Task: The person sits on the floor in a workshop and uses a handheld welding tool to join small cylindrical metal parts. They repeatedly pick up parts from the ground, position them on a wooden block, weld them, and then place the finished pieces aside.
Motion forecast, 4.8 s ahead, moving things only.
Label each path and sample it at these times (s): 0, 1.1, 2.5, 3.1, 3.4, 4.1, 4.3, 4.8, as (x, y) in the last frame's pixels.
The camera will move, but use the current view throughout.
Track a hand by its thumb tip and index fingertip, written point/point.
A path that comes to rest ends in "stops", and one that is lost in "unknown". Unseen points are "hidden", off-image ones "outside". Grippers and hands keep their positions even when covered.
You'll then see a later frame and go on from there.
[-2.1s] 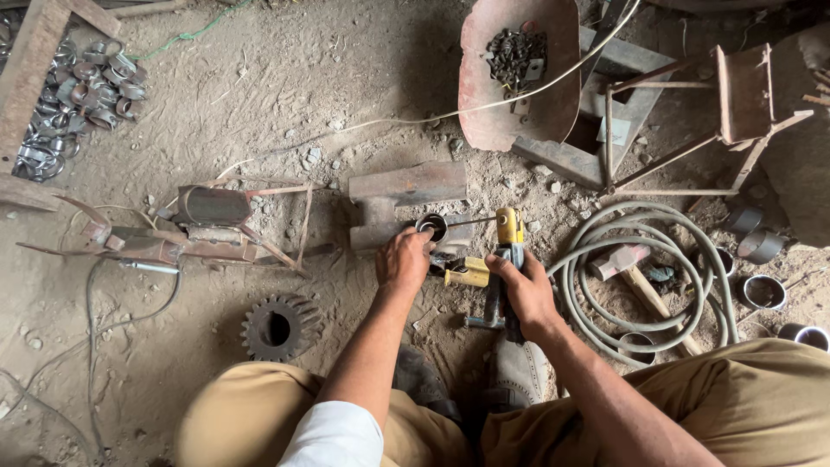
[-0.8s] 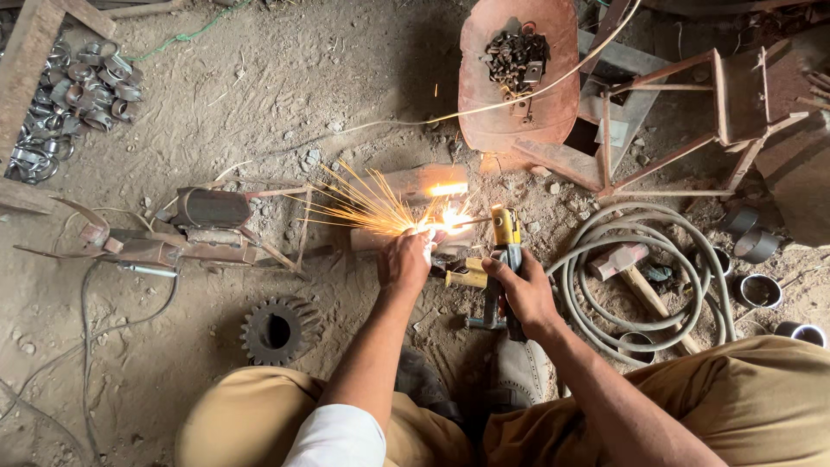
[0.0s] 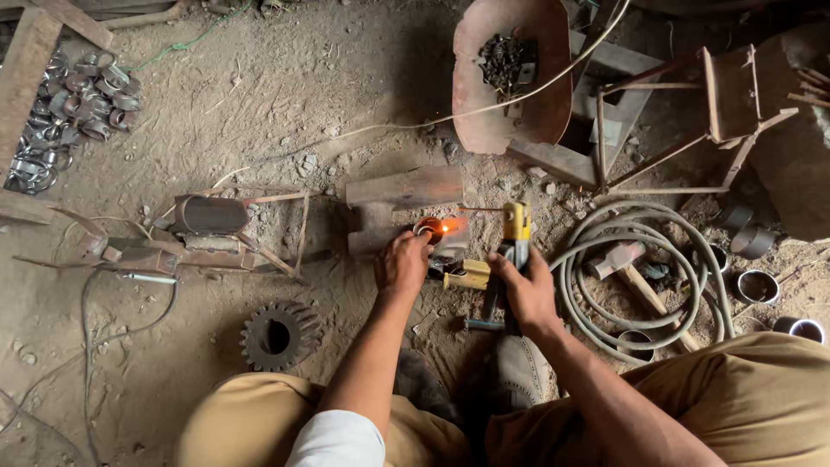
yellow and black welding electrode holder: (516, 241) hidden (516, 240) (507, 247) (506, 248) (501, 251) (511, 244) (501, 250)
left hand: (423, 247)/(427, 233) (427, 243)/(419, 240) (411, 246)/(415, 238) (417, 241)/(419, 242) (426, 243)/(436, 234) (416, 259)/(424, 250) (422, 254)/(433, 242) (419, 255)/(428, 239)
right hand: (493, 258)/(503, 259) (487, 269)/(491, 272) (488, 260)/(503, 258) (481, 265)/(496, 263) (481, 266)/(495, 264) (480, 268)/(489, 268) (486, 261)/(497, 263) (479, 265)/(488, 264)

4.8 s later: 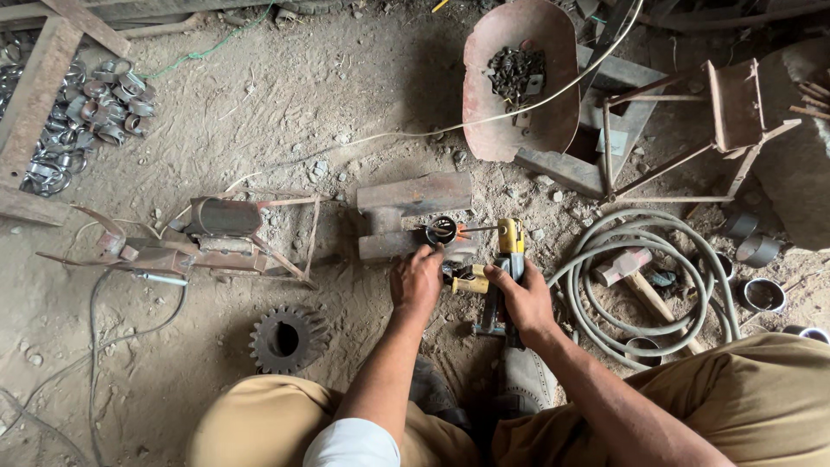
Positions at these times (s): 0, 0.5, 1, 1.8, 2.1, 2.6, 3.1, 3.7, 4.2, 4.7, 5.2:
yellow and black welding electrode holder: (511, 254) (512, 255) (525, 248) (508, 256) (533, 242) (538, 242) (546, 241) (526, 249) (536, 263) (524, 291) (524, 290)
small cylindrical metal part: (441, 231) (441, 231) (441, 231) (439, 231) (442, 230) (445, 229) (330, 226) (259, 397) (265, 389) stops
left hand: (428, 260)/(437, 244) (430, 257)/(433, 251) (437, 252)/(445, 244) (433, 258)/(440, 249) (440, 247)/(446, 241) (435, 238)/(440, 236) (299, 242)/(298, 233) (240, 423)/(239, 426) (248, 429)/(244, 423) outside outside
right hand: (489, 269)/(498, 269) (487, 270)/(498, 275) (501, 261)/(510, 261) (486, 273)/(496, 273) (506, 257)/(517, 256) (510, 254)/(521, 253) (517, 256)/(534, 260) (506, 261)/(522, 254) (512, 272)/(524, 262) (500, 267)/(511, 261) (495, 266)/(507, 263)

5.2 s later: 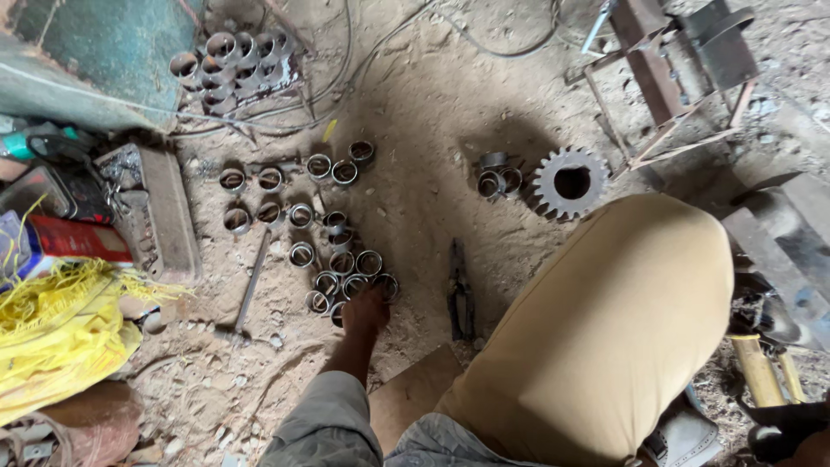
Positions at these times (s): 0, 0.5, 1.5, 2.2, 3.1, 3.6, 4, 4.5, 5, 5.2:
yellow and black welding electrode holder: (798, 422) outside outside outside outside outside outside outside outside outside
small cylindrical metal part: (385, 285) (373, 262) (801, 126) (815, 296) (829, 309) (822, 307) (805, 299) (816, 298) stops
left hand: (384, 302)/(383, 290) (390, 295)/(391, 288) (782, 140)/(794, 118) (818, 308)/(809, 296) (816, 368)/(821, 309) (812, 345)/(819, 304) (766, 297)/outside (806, 326)/(814, 268) (754, 285)/(794, 243) (779, 268)/(801, 248)
right hand: (816, 379)/(814, 388) outside outside outside outside outside outside outside outside outside

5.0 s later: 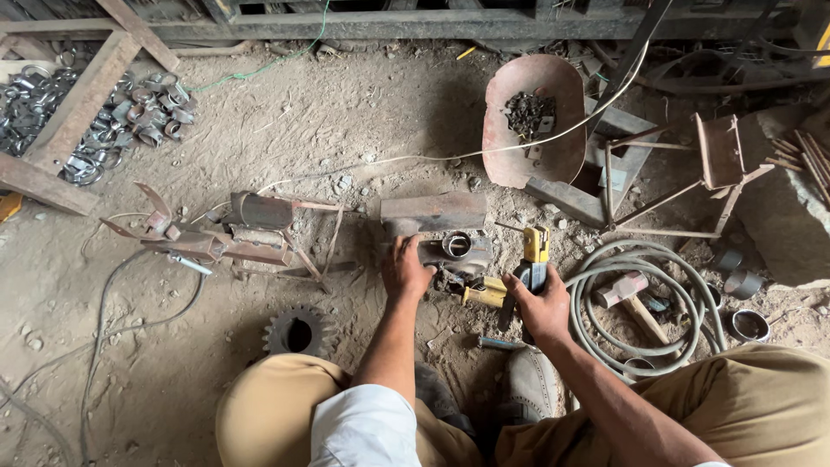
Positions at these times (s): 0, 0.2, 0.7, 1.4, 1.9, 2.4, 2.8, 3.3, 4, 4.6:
yellow and black welding electrode holder: (534, 262) (535, 261) (536, 263) (531, 263) (523, 268) (521, 268) (520, 268) (519, 269) (517, 269) (524, 266)
left hand: (434, 271)/(418, 236) (428, 254)/(422, 236) (439, 249)/(439, 239) (441, 252)/(438, 239) (456, 269)/(449, 248) (457, 263)/(449, 249) (458, 263)/(452, 246) (453, 263)/(456, 248) (447, 263)/(452, 251) (454, 258)/(455, 247)
right hand: (506, 277)/(524, 280) (507, 278)/(524, 280) (508, 279)/(525, 279) (507, 272)/(515, 280) (502, 277)/(512, 283) stops

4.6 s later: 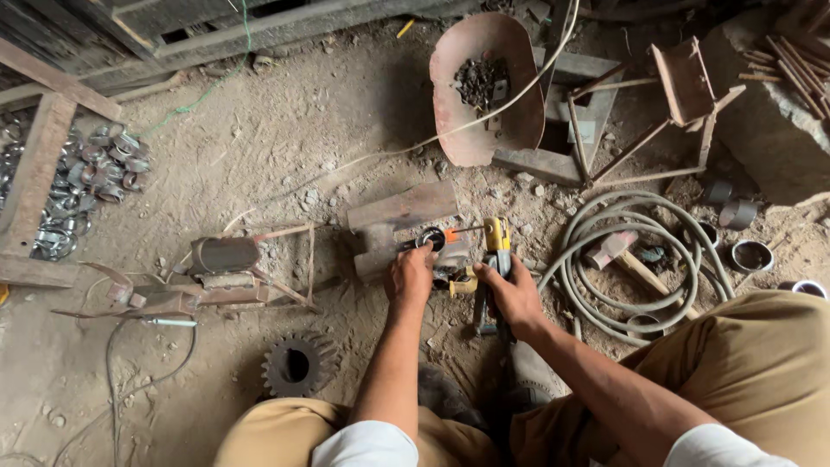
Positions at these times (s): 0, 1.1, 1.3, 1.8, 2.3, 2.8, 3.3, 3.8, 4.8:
yellow and black welding electrode holder: (499, 252) (505, 246) (500, 245) (490, 254) (500, 247) (510, 240) stops
left hand: (430, 256)/(429, 243) (431, 243)/(433, 236) (429, 251)/(432, 243) (432, 252)/(431, 242) (434, 246)/(432, 250) (439, 253)/(431, 235) (433, 254)/(430, 247) (407, 249)/(420, 237) (426, 256)/(428, 252)
right hand: (478, 265)/(486, 268) (484, 266)/(499, 265) (480, 261)/(494, 256) (470, 270)/(484, 268) (475, 269)/(490, 265) (486, 258)/(500, 257) stops

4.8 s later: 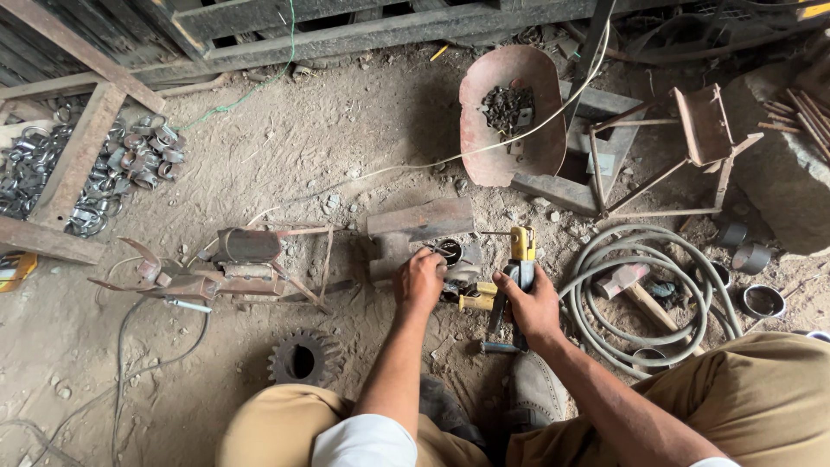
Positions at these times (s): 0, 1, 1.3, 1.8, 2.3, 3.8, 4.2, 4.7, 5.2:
yellow and black welding electrode holder: (521, 262) (506, 268) (506, 265) (509, 267) (507, 268) (534, 251) (534, 258) (532, 256) (543, 256)
small cylindrical metal part: (449, 252) (449, 251) (449, 252) (449, 252) hidden (449, 251) (450, 250) (444, 240) (279, 276)
left hand: (440, 268)/(442, 264) (441, 282)/(449, 266) (448, 286)/(448, 289) (442, 282)/(448, 266) (452, 299)/(446, 289) (445, 277)/(456, 265) (453, 267)/(451, 259) (438, 246)/(438, 248) (273, 291)/(270, 288)
right hand: (495, 276)/(512, 280) (486, 283)/(497, 283) (490, 284)/(498, 283) (487, 280)/(497, 282) (489, 280)/(499, 284) (509, 261)/(520, 260) (509, 272)/(521, 275) (508, 269)/(520, 268) (514, 262)/(532, 262)

